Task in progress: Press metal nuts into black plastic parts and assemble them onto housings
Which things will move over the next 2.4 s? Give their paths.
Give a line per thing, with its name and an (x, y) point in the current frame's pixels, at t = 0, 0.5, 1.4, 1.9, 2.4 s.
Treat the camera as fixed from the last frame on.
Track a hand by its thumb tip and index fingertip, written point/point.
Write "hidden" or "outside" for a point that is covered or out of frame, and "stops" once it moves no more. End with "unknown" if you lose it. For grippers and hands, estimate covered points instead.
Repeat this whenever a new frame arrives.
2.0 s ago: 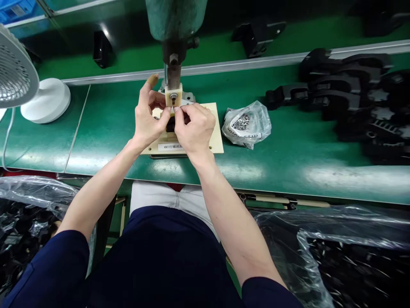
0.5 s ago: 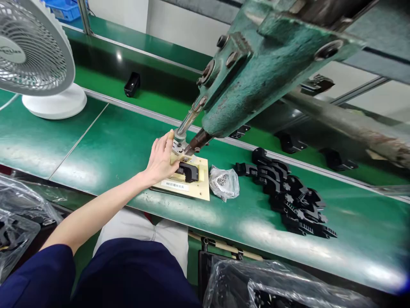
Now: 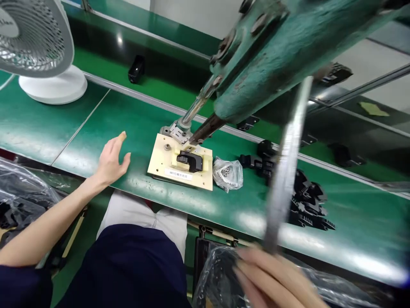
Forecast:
black plastic clamp part: (190, 161) (190, 161) (169, 228) (181, 208) (180, 207)
left hand: (129, 151)/(126, 129) (124, 167)/(126, 159) (157, 205)/(165, 197) (123, 194)/(125, 180) (130, 208)/(135, 175)

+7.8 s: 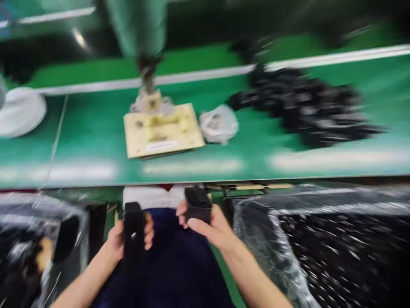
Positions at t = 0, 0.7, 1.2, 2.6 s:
black plastic clamp part: (198, 205) (147, 234) (139, 233) (124, 252)
black plastic housing: hidden (131, 244) (128, 248) (113, 228)
right hand: (184, 221)/(177, 217) (153, 234)/(157, 234) (151, 225)/(155, 231) (122, 251)/(136, 252)

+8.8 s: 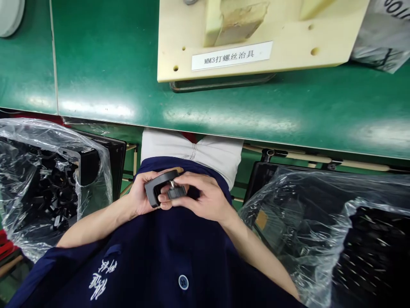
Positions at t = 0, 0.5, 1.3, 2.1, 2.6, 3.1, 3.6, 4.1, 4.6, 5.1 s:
black plastic clamp part: (158, 185) (347, 82) outside outside stops
black knob screw: (176, 191) hidden hidden outside stops
small metal nut: hidden hidden hidden hidden hidden (224, 152) (207, 159) (200, 164) (199, 164) (213, 107)
left hand: (161, 176)/(173, 175) (178, 168)/(179, 160) (184, 123)/(185, 68) (148, 65)/(142, 51) (156, 103)/(153, 89) (228, 157)/(227, 136) (213, 161)/(211, 131) (204, 169)/(208, 140) (197, 163)/(199, 126) (193, 127)/(187, 67)

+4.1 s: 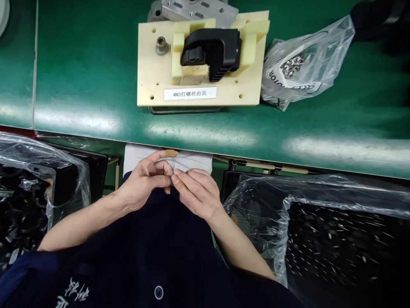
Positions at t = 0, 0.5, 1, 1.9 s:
small metal nut: (173, 175) (172, 174) (180, 130) (201, 1)
left hand: (176, 179)/(179, 154) (171, 173)/(172, 143) (165, 144)/(158, 102) (200, 5)/outside
right hand: (178, 179)/(169, 180) (174, 175)/(174, 176) (202, 124)/(197, 129) outside/(200, 14)

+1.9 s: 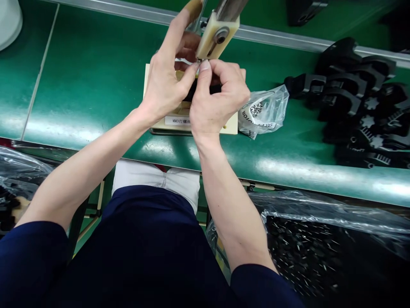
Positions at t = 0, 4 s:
left hand: (200, 65)/(208, 3) (118, 136)/(114, 118)
right hand: (205, 56)/(197, 68) (226, 117)/(251, 60)

